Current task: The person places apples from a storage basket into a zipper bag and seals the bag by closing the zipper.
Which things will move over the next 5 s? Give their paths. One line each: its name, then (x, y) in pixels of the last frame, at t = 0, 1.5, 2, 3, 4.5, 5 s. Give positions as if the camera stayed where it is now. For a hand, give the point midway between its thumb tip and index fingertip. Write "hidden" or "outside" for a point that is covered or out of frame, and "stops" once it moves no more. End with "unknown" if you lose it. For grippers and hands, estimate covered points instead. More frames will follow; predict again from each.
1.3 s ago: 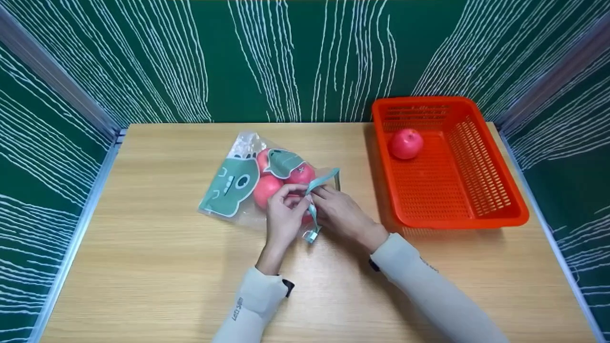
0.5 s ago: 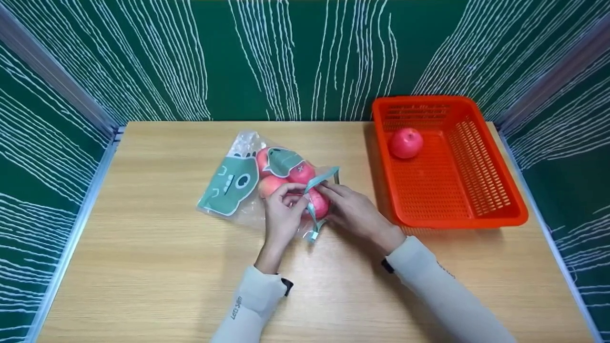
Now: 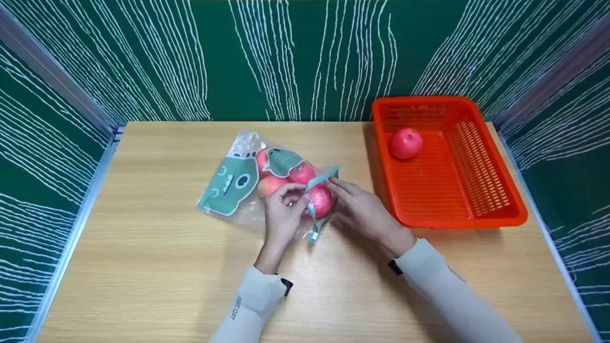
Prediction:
right hand: (342, 198) (420, 160) (424, 152) stops

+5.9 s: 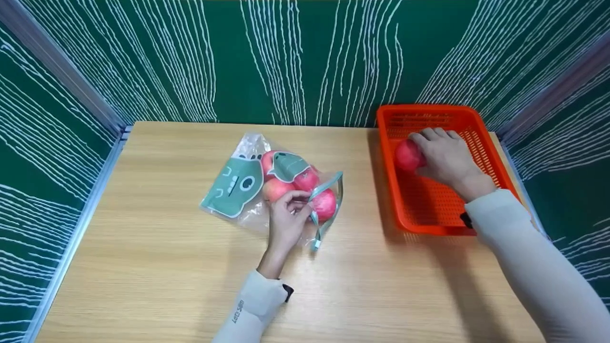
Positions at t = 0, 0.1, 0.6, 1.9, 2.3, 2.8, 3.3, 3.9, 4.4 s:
red apple: (411, 155) (409, 155) (404, 150) (355, 202) (344, 206) (331, 206) (324, 207) (309, 203) (303, 202)
pinkish-red apple: (321, 204) (321, 204) (321, 204) (321, 204) (316, 206) (300, 206) (294, 204) (282, 200) (279, 203)
right hand: (425, 154) (424, 154) (421, 152) (370, 206) (357, 209) (345, 207) (338, 206) (331, 203) (325, 203)

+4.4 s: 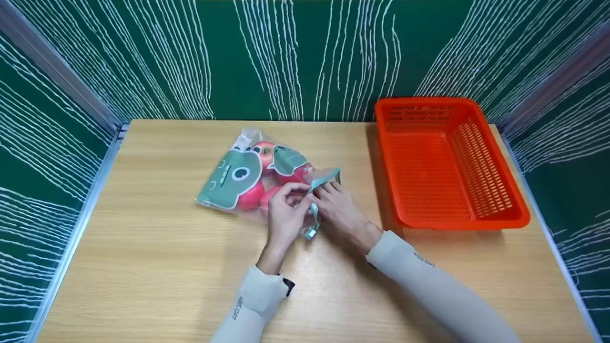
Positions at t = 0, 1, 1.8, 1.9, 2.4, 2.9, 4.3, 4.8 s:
red apple: (301, 198) (315, 197) stops
left hand: (324, 189) (320, 190) (322, 195) (323, 195) (323, 196) (323, 195) (333, 212) (329, 221)
right hand: (323, 199) (345, 198) (356, 174) (355, 173) (353, 172) (348, 175) (352, 164) (353, 167)

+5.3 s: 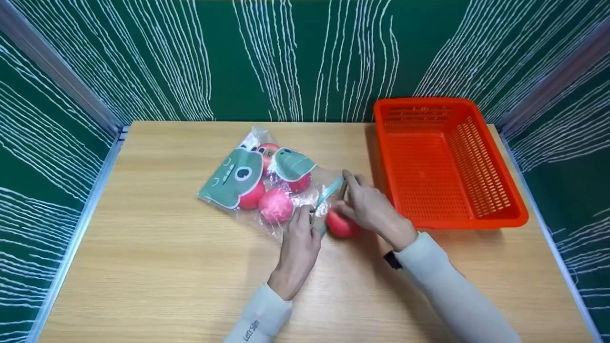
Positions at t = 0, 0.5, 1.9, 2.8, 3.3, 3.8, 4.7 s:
clear zipper bag with green cartoon print: (272, 181) (272, 181) (273, 182) (278, 182) (282, 180) (286, 177) (297, 172)
red apple: (343, 221) (345, 224) (314, 200) (307, 204) (306, 199) (305, 190) (300, 175)
pinkish-red apple: (275, 206) (275, 206) (275, 206) (274, 205) (273, 198) (273, 191) (269, 190)
left hand: (327, 217) (328, 214) (327, 219) (306, 221) (296, 210) (291, 200) (278, 184)
right hand: (351, 187) (352, 202) (360, 171) (362, 169) (368, 166) (372, 161) (376, 148)

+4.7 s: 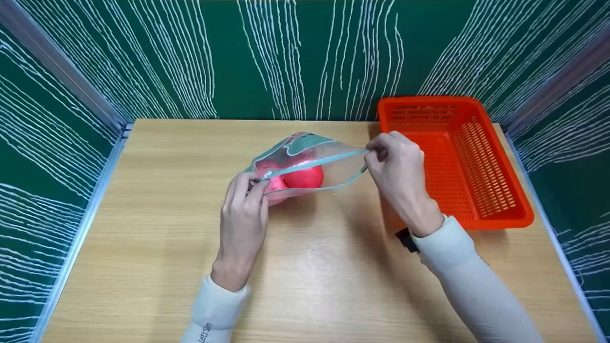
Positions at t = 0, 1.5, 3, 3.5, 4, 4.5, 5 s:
red apple: (304, 174) (312, 178) (316, 187) (309, 185) stops
left hand: (282, 183) (271, 156) (273, 163) (257, 167) (248, 171) (248, 174) (255, 174)
right hand: (380, 147) (399, 132) (391, 149) (392, 146) (393, 142) (396, 140) (390, 144)

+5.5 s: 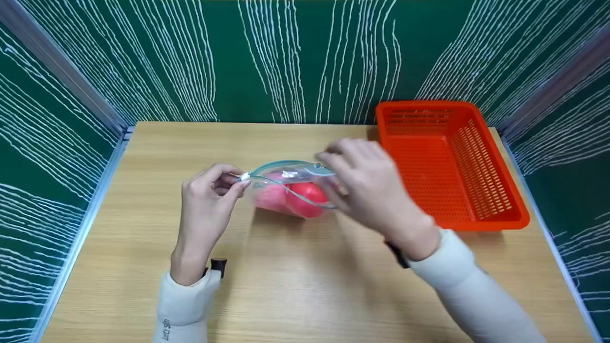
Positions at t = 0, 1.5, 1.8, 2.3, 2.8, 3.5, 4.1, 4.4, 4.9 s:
clear zipper bag with green cartoon print: (296, 188) (311, 189) (311, 188) (307, 188) (305, 188) (302, 187) stops
red apple: (306, 199) hidden hidden hidden (303, 200) (312, 196) (319, 191) (321, 189) (322, 187)
left hand: (259, 177) (263, 181) (263, 175) (261, 174) (260, 172) (255, 170) (254, 170) (251, 170) (248, 170)
right hand: (331, 164) (268, 173) (276, 166) (286, 161) (292, 159) (307, 155) (322, 155) (327, 153) (339, 152)

